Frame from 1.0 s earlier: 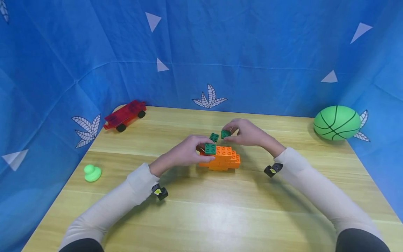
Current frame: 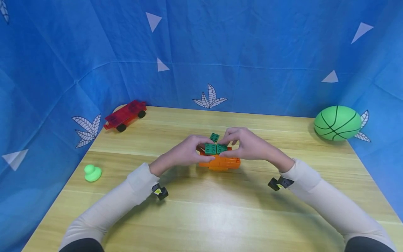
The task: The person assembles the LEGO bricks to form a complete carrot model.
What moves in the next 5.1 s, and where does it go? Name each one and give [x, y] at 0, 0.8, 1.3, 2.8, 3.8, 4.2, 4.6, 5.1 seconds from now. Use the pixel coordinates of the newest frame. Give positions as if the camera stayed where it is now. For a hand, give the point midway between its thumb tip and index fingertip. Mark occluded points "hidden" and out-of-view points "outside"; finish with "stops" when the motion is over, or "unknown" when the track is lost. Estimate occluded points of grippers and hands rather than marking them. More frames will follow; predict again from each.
small green LEGO brick: [215, 137] [215, 137] [215, 137] [221, 136] [233, 149] [233, 151] stops
left hand: [218, 153] [217, 153] [218, 154] [217, 154] [217, 154] [217, 155] [217, 155] [203, 134]
right hand: [220, 152] [219, 152] [220, 146] [221, 139] [232, 152] [232, 154] [231, 152] [221, 155]

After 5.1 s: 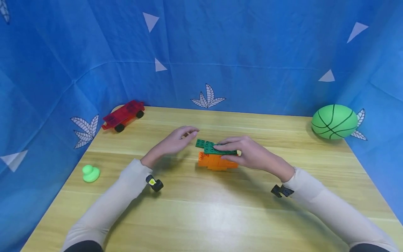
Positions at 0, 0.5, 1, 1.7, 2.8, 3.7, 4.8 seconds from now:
small green LEGO brick: [200, 143] [199, 145] [198, 140] [204, 144] [204, 147] [205, 151] [205, 151]
left hand: [201, 134] [202, 145] [202, 140] [209, 146] [209, 149] [213, 156] [214, 153]

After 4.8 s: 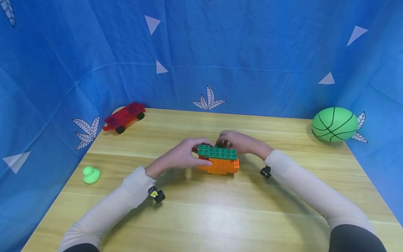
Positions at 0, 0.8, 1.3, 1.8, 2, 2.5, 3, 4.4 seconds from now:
orange LEGO carrot body: [220, 166] [221, 166] [222, 166] [223, 166] [223, 167] [223, 166] [223, 167] [218, 155]
small green LEGO brick: [221, 153] [221, 153] [221, 153] hidden hidden hidden hidden [220, 136]
small green LEGO brick: [232, 154] [232, 154] [232, 154] [232, 154] [232, 154] [232, 154] [232, 154] [230, 137]
small green LEGO brick: [204, 150] [204, 150] [204, 150] [204, 150] [204, 150] [204, 150] [204, 150] [204, 133]
small green LEGO brick: [220, 145] [236, 141] [239, 150] [239, 151] [237, 151] [237, 152] [237, 152] [236, 134]
left hand: [215, 155] [216, 155] [224, 156] [226, 157] [225, 157] [226, 157] [225, 158] [205, 151]
right hand: [219, 150] [235, 144] [237, 153] stops

